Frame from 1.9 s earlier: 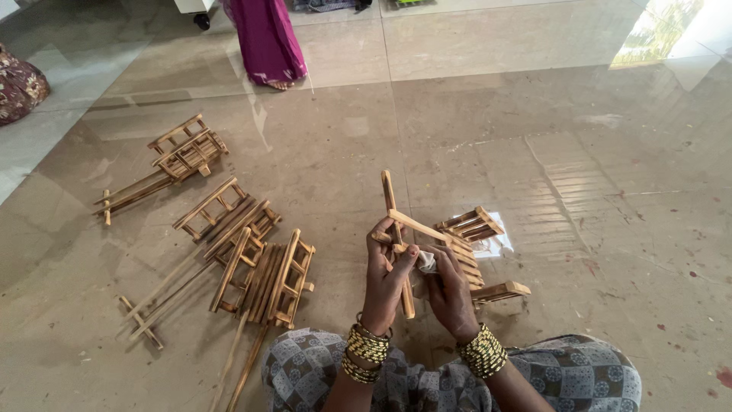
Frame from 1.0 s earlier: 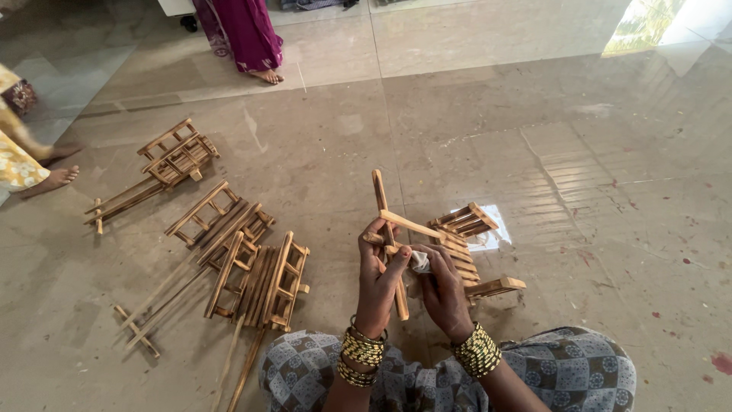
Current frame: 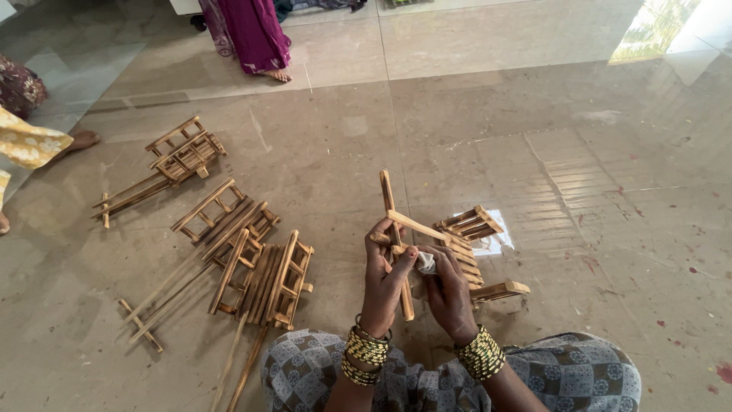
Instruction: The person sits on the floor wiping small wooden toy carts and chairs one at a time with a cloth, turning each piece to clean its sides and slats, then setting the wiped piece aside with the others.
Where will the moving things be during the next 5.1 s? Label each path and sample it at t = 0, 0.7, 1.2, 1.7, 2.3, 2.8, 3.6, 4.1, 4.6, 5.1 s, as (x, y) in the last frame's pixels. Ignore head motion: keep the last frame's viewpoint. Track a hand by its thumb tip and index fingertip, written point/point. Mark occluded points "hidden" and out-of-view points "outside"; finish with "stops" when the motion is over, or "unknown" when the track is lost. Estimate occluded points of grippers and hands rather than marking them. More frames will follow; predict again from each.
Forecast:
wooden toy cart: (453, 252) (454, 252) (453, 251) (453, 251) (452, 251) (455, 249) (449, 247) (430, 255) (426, 253) (427, 237)
white wiping cloth: (426, 263) (427, 263) (424, 263) (424, 264) (424, 263) (423, 254) (414, 251) (446, 224) (432, 231) (385, 243)
left hand: (412, 251)/(394, 219) (415, 252)/(395, 219) (411, 251)/(392, 219) (411, 251)/(393, 220) (411, 252)/(391, 220) (416, 247)/(399, 219) (407, 244)/(392, 217) (398, 249)/(383, 211) (399, 250)/(382, 213) (369, 220)/(382, 220)
right hand: (428, 270)/(419, 247) (428, 271)/(420, 247) (427, 271)/(418, 247) (426, 270)/(418, 246) (428, 273)/(418, 247) (422, 263)/(417, 240) (414, 263)/(407, 240) (443, 229)/(454, 217) (430, 235)/(429, 217) (405, 258)/(392, 240)

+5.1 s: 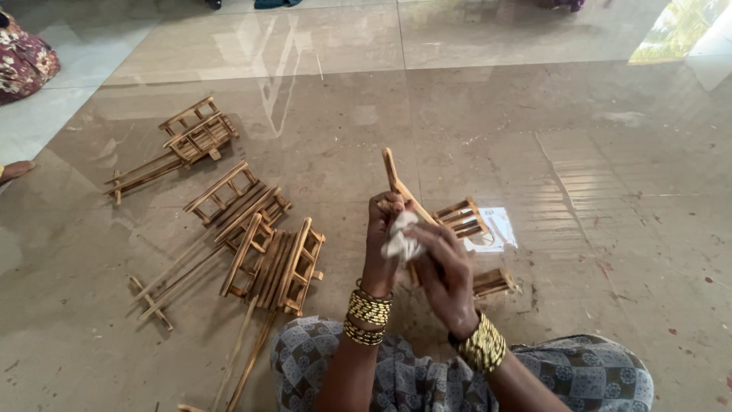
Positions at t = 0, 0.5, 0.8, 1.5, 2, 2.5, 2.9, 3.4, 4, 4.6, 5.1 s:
wooden toy cart: (443, 232) (449, 242) (439, 246) (460, 252) (476, 266) stops
white wiping cloth: (400, 236) (394, 251) (429, 231) (430, 265) (444, 287) stops
left hand: (384, 212)/(398, 212) (390, 207)/(397, 193) (392, 212)/(389, 187) (366, 239)/(367, 223) (382, 276)/(386, 268) (382, 275)/(381, 269) (383, 275)/(380, 266) (384, 277)/(381, 267) (388, 278)/(382, 258) stops
right hand: (419, 252)/(407, 233) (416, 260)/(401, 246) (449, 233)/(443, 215) (439, 273)/(430, 255) (451, 287)/(445, 268) (455, 290)/(444, 265) (454, 294)/(444, 266) (453, 288)/(443, 264) (453, 284)/(440, 259) stops

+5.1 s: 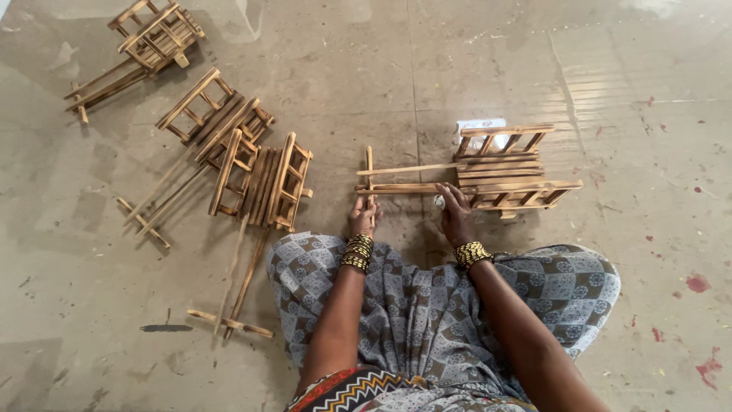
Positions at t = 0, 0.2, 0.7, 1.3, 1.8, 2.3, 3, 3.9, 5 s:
white wiping cloth: (438, 201) (439, 201) (438, 199) (434, 179) (418, 183) (416, 186) (418, 190) (419, 192) (426, 196)
left hand: (380, 195)/(372, 173) (380, 195)/(372, 175) (381, 192)/(372, 171) (373, 165)/(366, 144) (367, 185)/(362, 165) (366, 183)/(359, 169) (370, 189)/(362, 168) (372, 182)/(370, 176) (363, 178)/(369, 180)
right hand: (445, 197)/(432, 171) (446, 197)/(433, 171) (442, 195)/(431, 169) (439, 177)/(438, 146) (422, 176)/(412, 166) (423, 185)/(423, 169) (422, 186)/(417, 174) (420, 191)/(416, 176) (434, 192)/(427, 181)

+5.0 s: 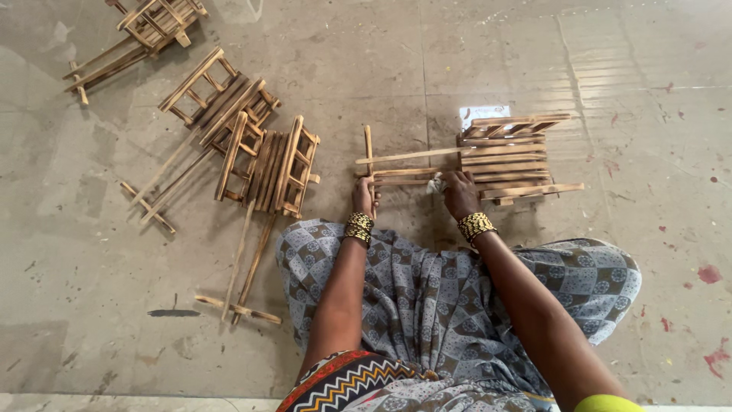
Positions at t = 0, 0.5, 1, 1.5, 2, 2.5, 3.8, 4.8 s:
wooden toy cart: (471, 162) (479, 152) (485, 143) (492, 148) (490, 149) (491, 150) stops
white wiping cloth: (435, 183) (435, 154) (457, 148) (430, 122) (424, 139) (433, 138) (449, 90) (428, 157)
left hand: (371, 165)/(377, 167) (360, 143)/(381, 157) (379, 130)/(392, 128) (393, 148)/(400, 136) (396, 144)/(407, 134) (393, 142)/(405, 131) (407, 148)/(417, 140) (416, 133)/(419, 109)
right hand: (443, 180)/(436, 169) (435, 154)/(438, 140) (464, 148)/(461, 129) (432, 128)/(436, 109) (439, 151)/(436, 133) (442, 145)/(438, 130) (456, 88)/(439, 77) (442, 165)/(440, 142)

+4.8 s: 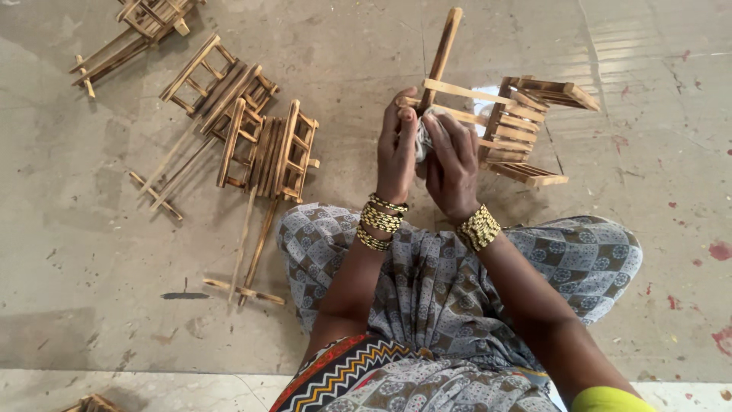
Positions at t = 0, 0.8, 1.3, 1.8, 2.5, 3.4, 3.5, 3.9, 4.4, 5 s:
wooden toy cart: (492, 126) (486, 122) (482, 118) (444, 112) (422, 127) (410, 137) (409, 139) (413, 140) (412, 142) (402, 145)
white wiping cloth: (423, 137) (419, 119) (438, 134) (447, 131) (452, 147) (439, 133) (436, 138) (458, 158) (466, 161) (459, 106)
left hand: (408, 112)/(413, 88) (395, 118)/(395, 98) (393, 112)/(389, 95) (431, 127)/(403, 90) (416, 118)/(378, 107) (404, 133)/(392, 122) (401, 135)/(391, 123) (402, 136)/(392, 122) (395, 136)/(387, 124) (379, 143)/(373, 130)
right hand: (439, 145)/(435, 121) (428, 126)/(427, 113) (448, 141)/(446, 123) (449, 141)/(448, 122) (463, 153)/(455, 141) (434, 143)/(439, 115) (432, 144)/(436, 122) (449, 153)/(463, 137) (455, 160)/(466, 148) (462, 120)/(471, 96)

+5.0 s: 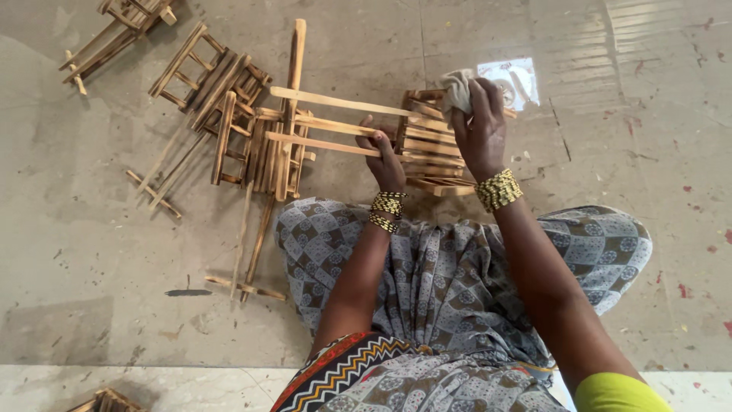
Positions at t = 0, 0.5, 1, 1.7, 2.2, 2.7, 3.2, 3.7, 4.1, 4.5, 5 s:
white wiping cloth: (459, 92) (501, 105) (467, 136) (445, 153) (438, 151) (431, 150) (446, 157) (458, 140) (434, 126) (464, 157) (450, 154)
left hand: (377, 132)/(370, 119) (377, 127)/(368, 113) (388, 128)/(377, 112) (388, 123)/(377, 107) (390, 126)/(376, 111) (394, 122)/(382, 107) (394, 122)/(383, 104) (391, 128)/(381, 109) (388, 126)/(381, 108) (377, 128)/(372, 110) (376, 129)/(371, 108)
right hand: (462, 106)/(471, 80) (497, 121)/(515, 92) (464, 139)/(465, 119) (427, 161)/(431, 149) (429, 153)/(434, 133) (426, 153)/(428, 132) (434, 142)/(439, 145) (457, 141)/(458, 121) (436, 126)/(441, 101) (446, 159)/(453, 144) (433, 154)/(437, 148)

